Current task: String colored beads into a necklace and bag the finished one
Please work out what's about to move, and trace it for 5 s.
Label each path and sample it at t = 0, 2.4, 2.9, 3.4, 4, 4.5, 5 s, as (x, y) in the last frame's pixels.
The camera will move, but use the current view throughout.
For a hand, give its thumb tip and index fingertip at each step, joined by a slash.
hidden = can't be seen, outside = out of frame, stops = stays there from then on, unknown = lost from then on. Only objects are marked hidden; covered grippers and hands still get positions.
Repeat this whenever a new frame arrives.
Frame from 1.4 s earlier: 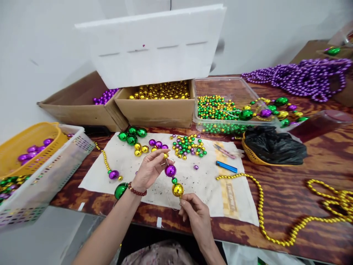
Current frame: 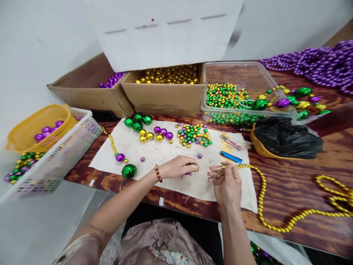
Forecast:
long beading needle with thread: (216, 169) hidden (219, 153) (201, 161) (181, 169) (178, 169) (178, 169)
large green bead: (137, 126) (161, 137) (202, 175) (198, 170) (177, 143) (175, 141) (174, 143)
medium purple bead: (189, 173) (148, 162) (148, 162) (148, 162) hidden hidden hidden
left hand: (200, 169)/(197, 175) (161, 143)/(164, 131) (199, 182)/(204, 158) (195, 177)/(197, 162) (173, 146)/(173, 133) (170, 143)/(171, 131) (170, 144)/(172, 132)
right hand: (222, 165)/(220, 165) (239, 182)/(235, 180) (205, 162)/(204, 165) (204, 163)/(204, 159) (183, 186)/(178, 186) (180, 185)/(176, 186) (180, 185)/(176, 186)

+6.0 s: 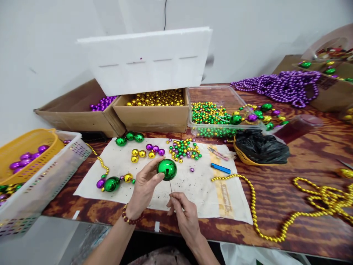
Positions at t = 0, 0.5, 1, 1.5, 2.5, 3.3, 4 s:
long beading needle with thread: (170, 187) (169, 186) (169, 188) (171, 188) (167, 187) (167, 191) (163, 192)
large green bead: (167, 169) (167, 169) (164, 167) (168, 171) (159, 163) (163, 175) (156, 167)
left hand: (164, 173)/(163, 159) (164, 172)/(162, 158) (160, 170)/(159, 156) (163, 175)/(162, 160) (156, 163)/(155, 153) (163, 183)/(158, 165) (153, 168)/(153, 156)
right hand: (173, 197)/(168, 199) (170, 197)/(166, 198) (173, 202)/(169, 204) (173, 199)/(169, 200) (172, 205)/(168, 206) (169, 200)/(164, 201) (167, 210)/(162, 211)

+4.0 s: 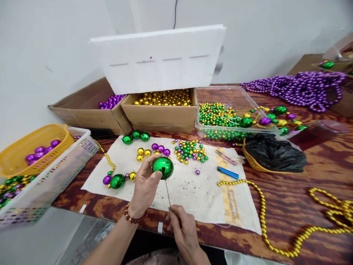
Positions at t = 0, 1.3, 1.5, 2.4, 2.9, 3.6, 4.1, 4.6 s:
long beading needle with thread: (168, 193) (177, 187) (176, 187) (165, 184) (167, 184) (173, 187) (200, 187) (201, 183)
large green bead: (163, 168) (151, 156) (153, 157) (159, 160) (162, 162) (171, 175) (197, 202) (195, 198)
left hand: (160, 169)/(160, 156) (154, 162)/(152, 150) (153, 161)/(152, 149) (151, 161)/(153, 149) (155, 165)/(157, 152) (169, 182)/(168, 164) (184, 164)/(189, 163) (200, 170)/(202, 168)
right hand: (171, 212)/(166, 213) (181, 208)/(177, 210) (181, 208)/(177, 210) (171, 202)/(167, 205) (171, 200)/(167, 202) (172, 192)/(168, 193) (204, 213)/(198, 218) (204, 212)/(200, 219)

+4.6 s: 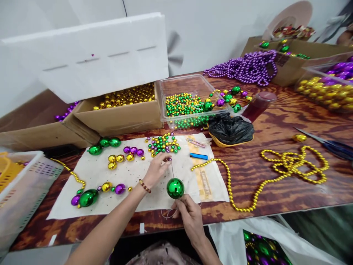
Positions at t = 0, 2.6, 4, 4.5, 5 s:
long beading needle with thread: (173, 174) hidden (157, 181) (153, 181) (154, 182)
large green bead: (175, 188) (132, 191) stops
small purple bead: (170, 159) (143, 192) stops
medium gold bead: (120, 158) hidden (141, 163) (137, 162) (140, 167)
left hand: (171, 162)/(173, 160) (134, 161)/(131, 155) (141, 167)/(142, 155) (136, 165)/(138, 153) (140, 171)/(142, 158)

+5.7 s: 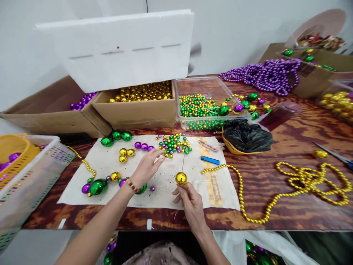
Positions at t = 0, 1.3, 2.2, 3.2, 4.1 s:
long beading needle with thread: (183, 168) (168, 175) (168, 177) (171, 170) (163, 173)
medium gold bead: (181, 178) (172, 184) (169, 182) (172, 182) (166, 185)
small green bead: hidden (160, 155) (165, 169) (171, 174) (164, 178)
medium purple bead: (145, 146) (145, 146) (145, 146) (145, 145) (155, 152)
left hand: (165, 160)/(169, 155) (160, 154)/(162, 153) (165, 170)/(166, 163) (145, 149)/(147, 144) (153, 151)/(155, 145)
right hand: (179, 187)/(176, 192) (178, 194)/(172, 195) (172, 193)/(167, 195) (174, 191)/(170, 194) (171, 196)/(166, 197)

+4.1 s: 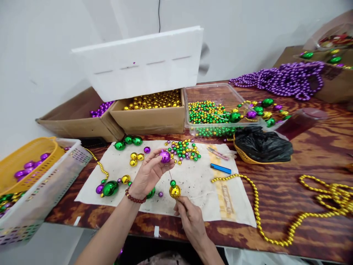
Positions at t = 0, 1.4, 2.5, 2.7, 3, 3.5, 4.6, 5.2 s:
long beading needle with thread: (172, 178) (173, 176) (173, 177) (168, 179) (166, 179) (166, 178) (171, 180) (182, 189)
medium gold bead: (175, 191) (177, 192) (175, 193) (172, 194) (170, 194) (170, 194) (172, 187) (185, 198)
small green bead: (173, 183) (175, 183) (174, 185) (170, 186) (168, 186) (168, 186) (171, 180) (183, 191)
medium purple bead: (165, 157) (159, 156) (161, 160) (160, 160) (159, 160) (159, 161) (169, 170) (180, 183)
left hand: (163, 156)/(165, 150) (163, 158)/(161, 153) (163, 164)/(163, 153) (161, 162)/(161, 152) (159, 160)/(160, 151) (159, 162)/(161, 152) (168, 173)/(168, 161) (178, 161)/(181, 162)
right hand: (179, 203)/(174, 204) (181, 203)/(175, 203) (177, 202)/(172, 206) (175, 203)/(171, 206) (175, 204)/(170, 206) (174, 202)/(169, 206) (173, 193)/(172, 197) (190, 203)/(185, 207)

